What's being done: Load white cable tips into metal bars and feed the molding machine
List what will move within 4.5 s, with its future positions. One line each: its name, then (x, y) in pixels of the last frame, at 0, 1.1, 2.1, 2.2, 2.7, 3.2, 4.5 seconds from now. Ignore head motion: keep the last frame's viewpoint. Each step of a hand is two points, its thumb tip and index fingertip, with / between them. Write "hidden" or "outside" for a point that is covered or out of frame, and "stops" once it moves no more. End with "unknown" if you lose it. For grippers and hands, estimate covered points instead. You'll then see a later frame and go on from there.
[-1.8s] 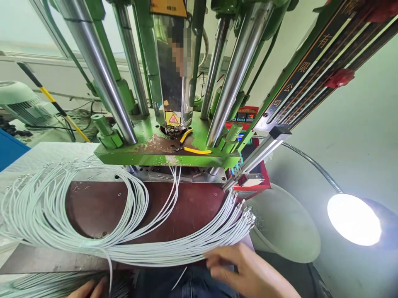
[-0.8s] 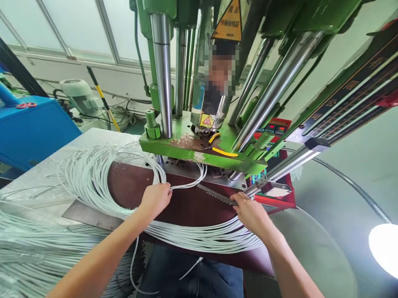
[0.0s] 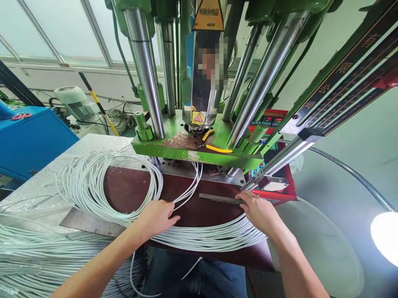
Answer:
slotted metal bar: (220, 199) (204, 199) stops
bunch of four white cables: hidden (206, 228) (199, 219) (208, 220) (230, 259) (246, 260) (239, 253)
left hand: (175, 212)/(168, 216) (174, 225)/(168, 231) (173, 222)/(169, 224) (181, 230)/(178, 230) (221, 275)/(211, 268) (264, 295)/outside (245, 235)/(245, 238)
right hand: (243, 205)/(236, 202) (212, 223)/(212, 221) (225, 220)/(218, 215) (240, 216)/(230, 209) (239, 232)/(240, 235) (258, 207)/(232, 210) (237, 221)/(223, 214)

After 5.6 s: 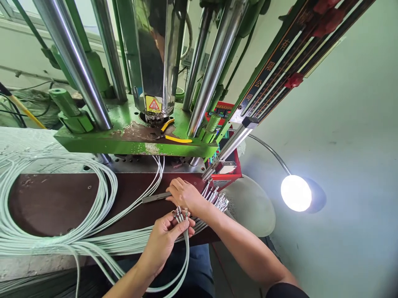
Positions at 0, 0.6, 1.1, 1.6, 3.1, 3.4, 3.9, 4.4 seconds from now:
slotted metal bar: (163, 195) (192, 198) (191, 201) (194, 197) (189, 198) (189, 198) (188, 200) (193, 198)
bunch of four white cables: (186, 237) (194, 245) (194, 247) (199, 243) (195, 247) (195, 247) (196, 247) (199, 245)
left hand: (192, 222)/(192, 218) (208, 219)/(202, 230) (209, 219)/(202, 233) (205, 216)/(199, 223) (201, 213)/(198, 230) (200, 215)/(196, 228) (205, 216)/(198, 231) (197, 216)/(195, 217)
right hand: (166, 201)/(168, 195) (195, 201)/(186, 194) (195, 206)/(185, 196) (199, 202)/(189, 194) (194, 202)/(184, 193) (194, 202)/(184, 193) (195, 205)/(183, 196) (198, 203)/(186, 195)

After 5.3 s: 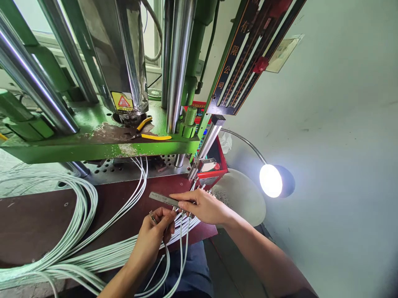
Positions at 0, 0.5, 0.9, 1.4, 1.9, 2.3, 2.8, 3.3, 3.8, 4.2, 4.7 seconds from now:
slotted metal bar: (172, 202) (171, 203) (172, 203) (180, 195) (172, 202) (169, 201) (168, 199) stops
bunch of four white cables: (141, 185) (141, 185) (141, 185) (141, 185) (141, 185) (141, 185) (141, 185) (134, 168) (123, 156) (115, 153) (103, 162)
bunch of four white cables: (178, 246) (179, 248) (180, 248) (177, 241) (178, 244) (174, 243) (174, 235) (174, 227) (176, 224) stops
left hand: (178, 212)/(173, 225) (177, 212)/(171, 228) (179, 211)/(176, 223) (168, 216)/(170, 213) (170, 214)/(165, 229) (168, 210)/(163, 224) (159, 205)/(159, 212) (136, 158)/(136, 163) (140, 156)/(144, 156) (139, 155)/(143, 156) (136, 171)/(142, 168)
right hand: (180, 206)/(169, 197) (179, 208)/(167, 199) (180, 207)/(168, 198) (186, 199)/(176, 192) (180, 205)/(168, 198) (178, 206)/(167, 196) (173, 204)/(164, 199) (173, 200)/(169, 201) (155, 165)/(154, 159) unknown

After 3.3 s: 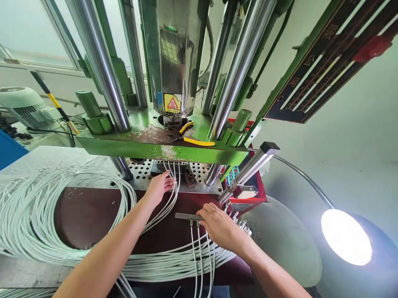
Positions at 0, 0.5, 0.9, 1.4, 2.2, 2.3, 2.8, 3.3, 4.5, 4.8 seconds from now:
slotted metal bar: hidden hidden hidden (171, 167) (181, 192) (181, 192) (182, 191) (170, 194) stops
bunch of four white cables: (174, 184) (170, 177) (168, 176) (167, 189) (174, 193) (175, 193) (179, 195) (175, 221) hidden (22, 160)
left hand: (172, 171)/(172, 175) (176, 169)/(179, 170) (176, 168)/(178, 169) (174, 186)/(180, 184) (171, 185)/(184, 183) (172, 185)/(184, 183) (177, 192)/(188, 190) (180, 226)/(183, 230) unknown
right hand: (203, 222)/(198, 221) (187, 180)/(187, 173) unknown

